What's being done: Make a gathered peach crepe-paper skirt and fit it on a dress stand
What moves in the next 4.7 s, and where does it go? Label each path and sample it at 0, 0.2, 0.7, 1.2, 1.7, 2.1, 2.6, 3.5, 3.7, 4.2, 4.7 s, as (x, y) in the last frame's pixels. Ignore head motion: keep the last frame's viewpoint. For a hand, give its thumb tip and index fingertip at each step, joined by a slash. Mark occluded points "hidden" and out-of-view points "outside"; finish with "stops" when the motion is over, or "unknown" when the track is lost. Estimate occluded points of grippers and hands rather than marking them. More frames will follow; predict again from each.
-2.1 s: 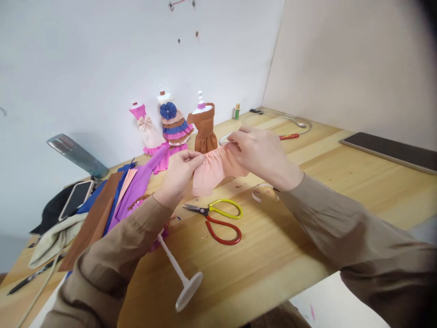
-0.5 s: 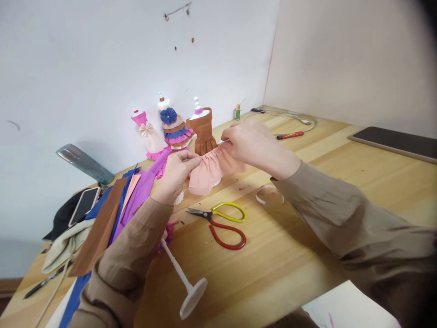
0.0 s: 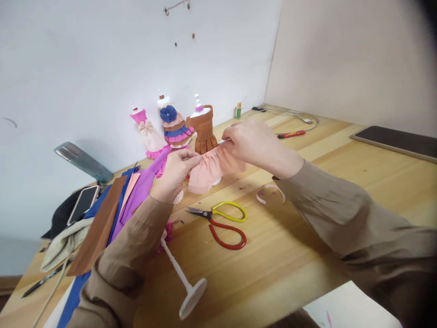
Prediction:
gathered peach crepe-paper skirt: (212, 168) (213, 169) (214, 201) (202, 218) (196, 220) (191, 215) (197, 212) (183, 209) (186, 213) (196, 229) (194, 224)
thin white tape roll: (223, 142) hidden hidden hidden hidden hidden (203, 186) (194, 188) (192, 190) (195, 197) (184, 189)
left hand: (205, 158)/(200, 160) (206, 161)/(201, 162) (188, 184)/(182, 187) (177, 198)/(173, 201) (177, 199)/(173, 205) (174, 194)/(169, 200) (181, 207)/(182, 218) (163, 194)/(161, 200) (164, 193)/(159, 198) (167, 204)/(164, 207) (160, 202)/(158, 205)
right hand: (229, 141)/(228, 142) (231, 143)/(231, 146) (225, 172)/(216, 176) (213, 204)/(206, 197) (212, 205)/(205, 201) (205, 198)/(208, 199) (209, 188)/(209, 192) (204, 191)/(200, 190) (204, 194)/(200, 193) (205, 202)/(204, 195) (212, 190)/(205, 189)

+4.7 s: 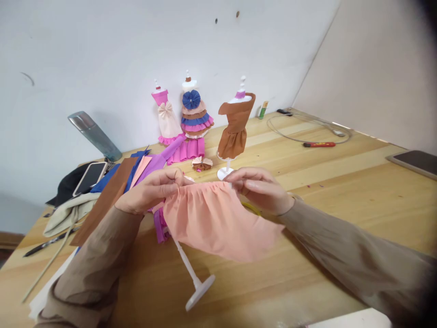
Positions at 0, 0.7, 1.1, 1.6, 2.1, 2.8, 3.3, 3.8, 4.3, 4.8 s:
gathered peach crepe-paper skirt: (215, 218) (196, 194) (201, 195) (216, 234) (208, 221) (207, 215) (209, 218) (191, 186) (192, 201) (193, 208)
thin white tape roll: (206, 179) (192, 165) (197, 166) (215, 193) (211, 187) (213, 185) (218, 186) (194, 161) (191, 169) (194, 175)
left hand: (183, 189)/(178, 192) (168, 179)/(159, 185) (174, 183)/(166, 189) (185, 207)/(180, 212) (185, 182)/(177, 188) (193, 185)/(180, 187) (194, 186)/(180, 187) (176, 171)/(163, 175) (178, 178)/(161, 182) (178, 184)/(162, 185)
right hand: (240, 186)/(227, 184) (235, 219)/(232, 215) (236, 217)/(229, 214) (236, 194)/(221, 195) (233, 192)/(227, 198) (233, 191)/(226, 197) (233, 182)/(225, 175) (235, 227)/(232, 220) (229, 184)/(228, 185) (231, 170)/(226, 170)

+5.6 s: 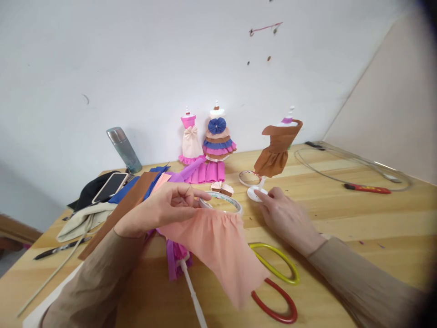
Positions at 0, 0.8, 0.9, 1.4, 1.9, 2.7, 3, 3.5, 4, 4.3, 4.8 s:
gathered peach crepe-paper skirt: (220, 246) (226, 245) (226, 244) (228, 244) (223, 234) (223, 235) (223, 235) (228, 221) (221, 205) (210, 190) (213, 190)
thin white tape roll: (221, 204) (226, 201) (226, 201) (227, 201) (225, 195) (227, 199) (228, 199) hidden hidden hidden hidden
scissors with red and yellow handles: (272, 276) (272, 276) (272, 276) (277, 302) (261, 287) (264, 245) (276, 274) (250, 259) (251, 262) (244, 261) (244, 261)
left hand: (203, 211)/(184, 210) (207, 210)/(188, 211) (207, 209)/(188, 210) (207, 210)/(186, 211) (201, 205)/(185, 206) (204, 209)/(189, 207) (205, 208)/(190, 207) (206, 201)/(195, 202) (199, 186)/(197, 192) (189, 179)/(189, 183) (190, 179)/(189, 187)
right hand: (264, 203)/(255, 195) (253, 241)/(255, 250) (256, 254)/(257, 261) (268, 268)/(254, 266) (264, 264)/(251, 262) (258, 247)/(248, 243) (257, 252)/(247, 246) (254, 254)/(246, 249) (256, 264)/(233, 245) (257, 271)/(232, 253) (243, 231)/(241, 232)

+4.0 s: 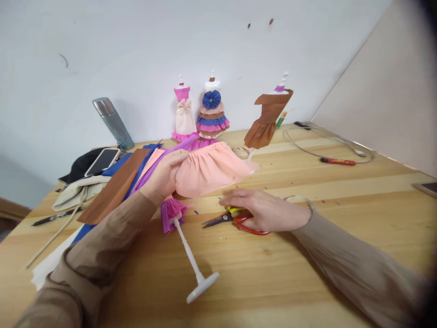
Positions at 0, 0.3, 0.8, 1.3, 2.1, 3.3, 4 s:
gathered peach crepe-paper skirt: (210, 169) (200, 158) (203, 156) (206, 158) (214, 167) (215, 173) (214, 168)
left hand: (190, 154)/(188, 158) (180, 148)/(180, 151) (182, 147)/(180, 154) (184, 150)/(181, 157) (197, 162)/(191, 171) unknown
right hand: (237, 219)/(219, 207) (237, 223)/(218, 212) (229, 193)/(226, 195) (210, 174)/(212, 179) (233, 161)/(234, 168) (230, 172)/(233, 181) (225, 176)/(228, 180)

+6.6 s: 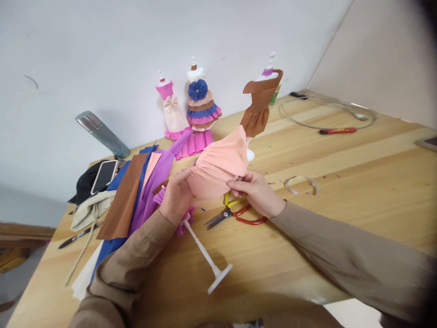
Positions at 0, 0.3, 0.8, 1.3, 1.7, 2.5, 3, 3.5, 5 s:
gathered peach crepe-paper skirt: (219, 164) (221, 168) (215, 166) (223, 173) (223, 173) (222, 175) (216, 171) (215, 168) (257, 191)
left hand: (192, 167)/(195, 169) (196, 170)/(197, 173) (192, 165)/(196, 166) (201, 171)/(196, 179) (202, 172)/(198, 179) (201, 173)/(196, 180) (193, 168)/(190, 174) (193, 168)/(191, 175) (219, 184)/(216, 188)
right hand: (225, 183)/(233, 187) (216, 194)/(224, 200) (216, 196)/(226, 200) (225, 180)/(218, 168) (234, 172)/(228, 175) (230, 170)/(239, 180) (224, 180)/(229, 184) (226, 199)/(220, 192) unknown

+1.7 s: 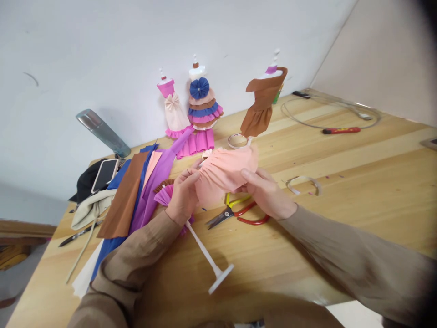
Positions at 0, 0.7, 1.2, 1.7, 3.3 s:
gathered peach crepe-paper skirt: (225, 172) (223, 174) (217, 171) (217, 167) (260, 191)
left hand: (203, 171)/(199, 178) (203, 172)/(197, 179) (194, 167)/(192, 173) (194, 167)/(193, 174) (220, 184)/(217, 187)
right hand: (236, 172)/(230, 174) (232, 169)/(241, 180) (225, 180)/(231, 184) (227, 198)/(221, 192) unknown

